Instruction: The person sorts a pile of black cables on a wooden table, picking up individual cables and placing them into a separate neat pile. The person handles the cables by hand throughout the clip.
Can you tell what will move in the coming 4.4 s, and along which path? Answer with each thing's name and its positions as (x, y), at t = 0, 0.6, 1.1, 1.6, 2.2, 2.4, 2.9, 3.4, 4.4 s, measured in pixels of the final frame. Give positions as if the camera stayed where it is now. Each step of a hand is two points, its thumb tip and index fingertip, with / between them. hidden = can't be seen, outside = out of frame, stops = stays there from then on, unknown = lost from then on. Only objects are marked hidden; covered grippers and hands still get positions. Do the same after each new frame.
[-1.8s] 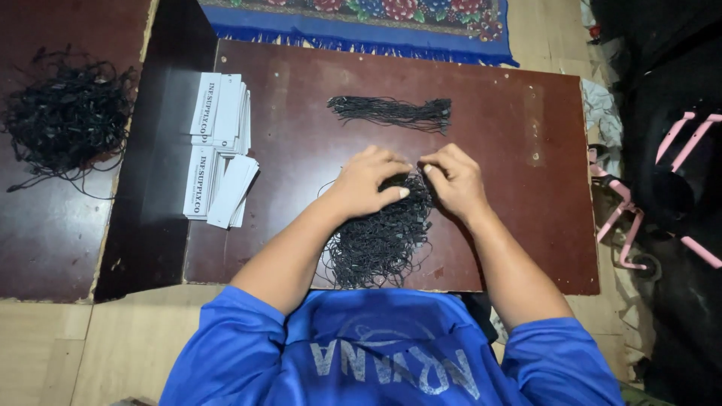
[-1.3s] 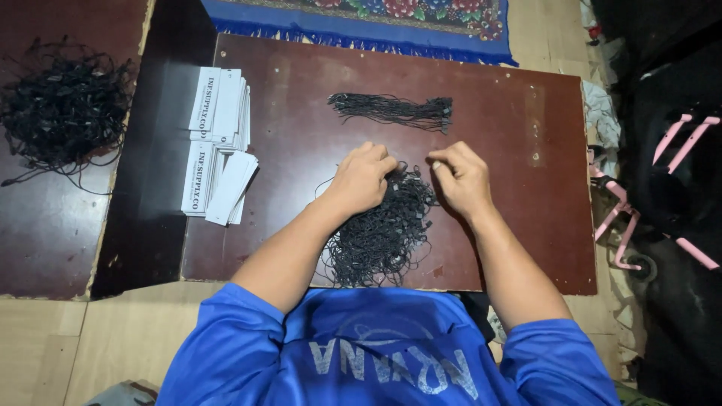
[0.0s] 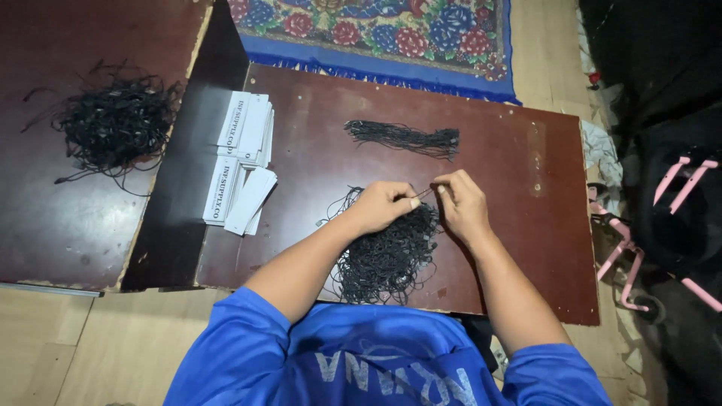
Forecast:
thin black cable: (422, 193) (417, 170) (415, 166) (413, 193) (417, 169) (407, 168) (404, 158) (405, 159) (406, 151)
left hand: (416, 204)/(417, 203) (384, 165)/(388, 167) (368, 158)/(370, 157) (410, 197)/(414, 162) (372, 158)/(372, 159) (362, 154)/(357, 153) (347, 152)/(346, 145) (364, 167)/(363, 155) (372, 165)/(364, 144)
right hand: (440, 187)/(435, 181) (455, 179)/(452, 176) (467, 176)/(464, 169) (432, 197)/(431, 195) (465, 174)/(466, 175) (459, 173)/(462, 172) (462, 171)/(461, 165) (450, 182)/(451, 174) (436, 184)/(447, 161)

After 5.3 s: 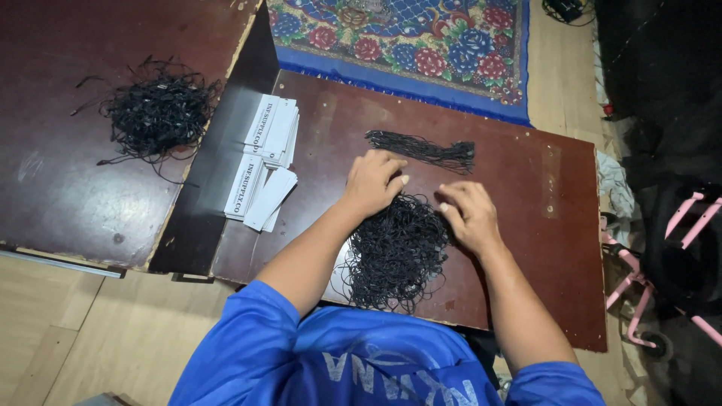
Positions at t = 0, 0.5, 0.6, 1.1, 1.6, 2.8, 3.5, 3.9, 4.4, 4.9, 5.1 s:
left hand: (407, 180)/(404, 167) (412, 205)/(404, 197) (412, 204)/(405, 196) (413, 205)/(408, 196) (435, 227)/(443, 199) (418, 212)/(424, 215) (415, 212)/(424, 212) (421, 210)/(426, 206) (413, 208)/(407, 203) stops
right hand: (439, 205)/(439, 188) (436, 210)/(440, 211) (439, 208)/(443, 209) (440, 212)/(442, 210) (437, 213)/(440, 210) (449, 211)/(446, 206) (437, 218)/(435, 214) (437, 215)/(434, 207) (434, 218)/(438, 213) (442, 212)/(443, 208) (440, 212)/(437, 207)

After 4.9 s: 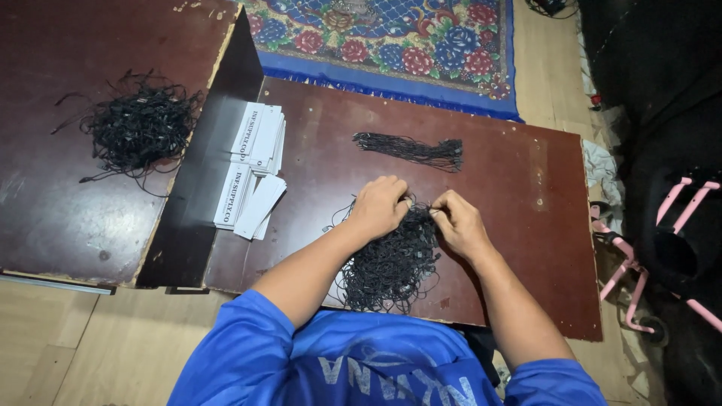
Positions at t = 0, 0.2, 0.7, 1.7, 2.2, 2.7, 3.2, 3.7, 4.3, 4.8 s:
left hand: (407, 204)/(400, 201) (408, 205)/(401, 201) (421, 211)/(418, 196) (428, 225)/(411, 218) (425, 218)/(427, 208) (420, 212)/(419, 214) (416, 211)/(421, 209) (430, 222)/(430, 188) (424, 210)/(427, 191) (427, 223)/(428, 214)

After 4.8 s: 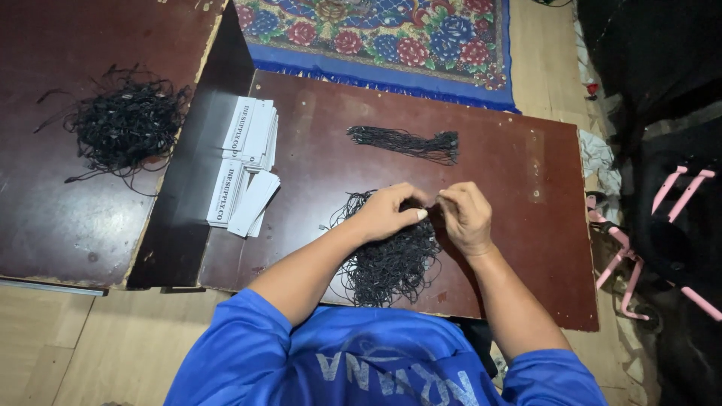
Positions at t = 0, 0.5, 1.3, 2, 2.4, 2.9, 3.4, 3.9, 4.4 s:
thin black cable: (431, 203) (425, 196) (420, 200) (424, 201) (422, 190) (408, 169) stops
left hand: (424, 217)/(425, 207) (422, 208)/(417, 212) (422, 215)/(425, 186) (427, 215)/(424, 195) (416, 193)/(419, 197) (369, 156)/(370, 159) (365, 156)/(362, 151) (360, 168)/(359, 168) (361, 177)/(358, 156)
right hand: (439, 196)/(440, 195) (433, 196)/(433, 194) (427, 197)/(427, 197) (429, 197)/(429, 197) (441, 189)/(441, 188) (451, 184)/(453, 182) (454, 179)/(455, 174) (454, 187)/(451, 180) (446, 189)/(451, 177)

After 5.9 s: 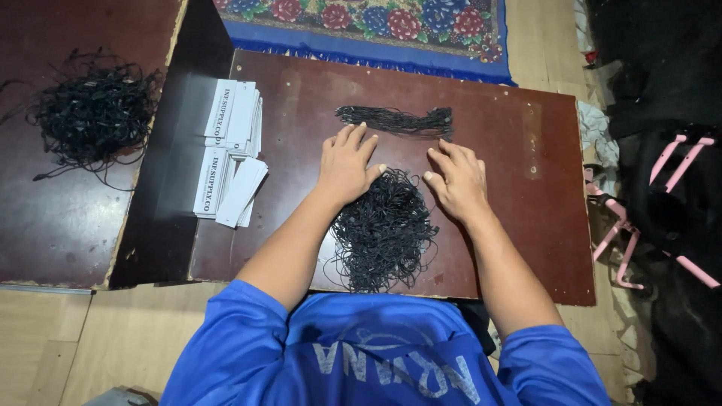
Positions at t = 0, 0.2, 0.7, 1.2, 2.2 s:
left hand: (382, 169)/(374, 140) (380, 162)/(376, 141) (401, 185)/(390, 174) (413, 181)/(416, 163) (409, 183)/(414, 153)
right hand: (427, 173)/(431, 153) (429, 173)/(431, 154) (417, 184)/(407, 168) (415, 182)/(423, 182) (429, 174)/(432, 178)

